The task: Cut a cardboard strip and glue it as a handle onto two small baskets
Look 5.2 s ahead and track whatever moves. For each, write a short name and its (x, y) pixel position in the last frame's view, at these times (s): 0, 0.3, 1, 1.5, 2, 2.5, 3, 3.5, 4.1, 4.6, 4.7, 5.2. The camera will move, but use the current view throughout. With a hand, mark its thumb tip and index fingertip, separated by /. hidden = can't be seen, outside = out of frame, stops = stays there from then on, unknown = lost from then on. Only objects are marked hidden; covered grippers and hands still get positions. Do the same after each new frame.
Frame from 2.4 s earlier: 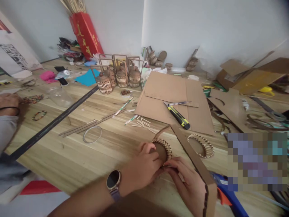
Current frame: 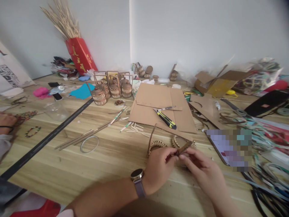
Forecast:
left hand: (177, 157)/(182, 154) (179, 156)/(184, 153) (178, 150)/(181, 149) stops
right hand: (180, 155)/(179, 153) (183, 153)/(181, 151) (182, 148)/(178, 146) (181, 147)/(177, 144) (180, 148)/(177, 145) (181, 148)/(177, 146) (182, 148)/(178, 144) (181, 147)/(178, 145) (180, 147)/(177, 145) (199, 128)/(184, 130) (193, 127)/(181, 133) (192, 132)/(186, 140)

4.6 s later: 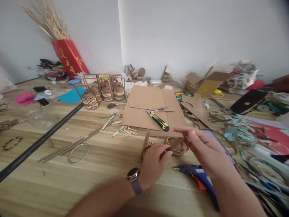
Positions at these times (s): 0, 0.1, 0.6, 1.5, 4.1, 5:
left hand: (170, 151)/(173, 151) (170, 151)/(173, 151) (170, 152)/(173, 150) (171, 153)/(174, 148) (168, 151)/(170, 148) (165, 157)/(166, 146)
right hand: (187, 131)/(174, 132) (182, 130)/(172, 136) (181, 135)/(176, 142) (179, 138)/(176, 143) outside (170, 152)/(167, 152)

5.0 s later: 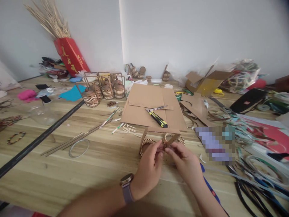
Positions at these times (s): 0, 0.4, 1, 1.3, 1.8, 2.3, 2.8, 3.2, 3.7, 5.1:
folded cardboard strip: (163, 130) (163, 130) (155, 128) (148, 129) (145, 129) (145, 129) (145, 129) (146, 129) (146, 130) (160, 126)
left hand: (161, 153)/(163, 142) (148, 158)/(155, 157) (149, 129)/(151, 135) (146, 128)/(148, 136) (144, 128)/(149, 131) (145, 129)/(152, 130) (145, 127)/(149, 129) (145, 128)/(150, 131) (146, 128)/(149, 133) (144, 128)/(144, 135)
right hand: (167, 148)/(164, 148) (166, 148)/(166, 152) (152, 130)/(151, 127) (150, 130)/(149, 131) (148, 131)/(145, 132) (146, 129)/(143, 132) (148, 128)/(143, 130) (148, 128)/(144, 131) (149, 130)/(143, 131) (182, 128)/(177, 127)

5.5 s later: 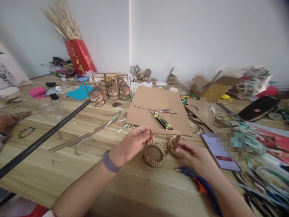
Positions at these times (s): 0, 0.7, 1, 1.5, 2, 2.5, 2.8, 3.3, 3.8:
small round woven basket: (154, 154) (154, 154) (154, 154) (153, 149) stops
left hand: (153, 131)/(151, 138) (153, 130)/(149, 138) (130, 128)/(133, 131) (169, 155)/(170, 151) (174, 155)/(175, 153) (173, 155)/(174, 155) stops
right hand: (175, 148)/(172, 146) (169, 149)/(165, 145) (171, 152)/(168, 150) (172, 152)/(171, 154) (174, 152)/(169, 151) (173, 154)/(170, 154) (178, 149)/(172, 145) (184, 143)/(178, 139) (181, 143)/(182, 144)

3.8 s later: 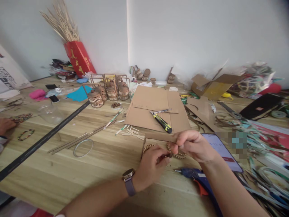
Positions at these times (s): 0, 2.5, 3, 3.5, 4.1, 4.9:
blue hot glue gun: (197, 176) (197, 176) (202, 180) (218, 185) (206, 172) (204, 170)
right hand: (179, 145)/(179, 145) (212, 189)/(209, 188) (208, 196)/(205, 188) (205, 190)/(198, 193) (194, 174)/(189, 182) (193, 172)/(190, 185)

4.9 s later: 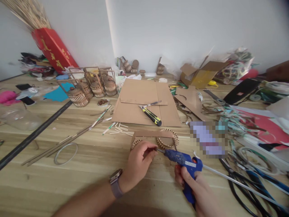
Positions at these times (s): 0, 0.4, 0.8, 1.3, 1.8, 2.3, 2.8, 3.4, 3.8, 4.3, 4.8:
blue hot glue gun: (188, 165) (188, 165) (188, 165) (187, 166) (196, 173) (190, 170) (189, 165) (186, 164) (185, 164) (186, 165) (187, 166)
right hand: (180, 164)/(178, 176) (180, 163)/(182, 181) (179, 163)/(184, 181) (178, 164)/(183, 182) (197, 199)/(184, 180) (198, 206)/(184, 178) (185, 166)/(179, 171) (183, 163)/(179, 174) (183, 162)/(182, 180) (181, 162)/(183, 182) (183, 165)/(185, 183)

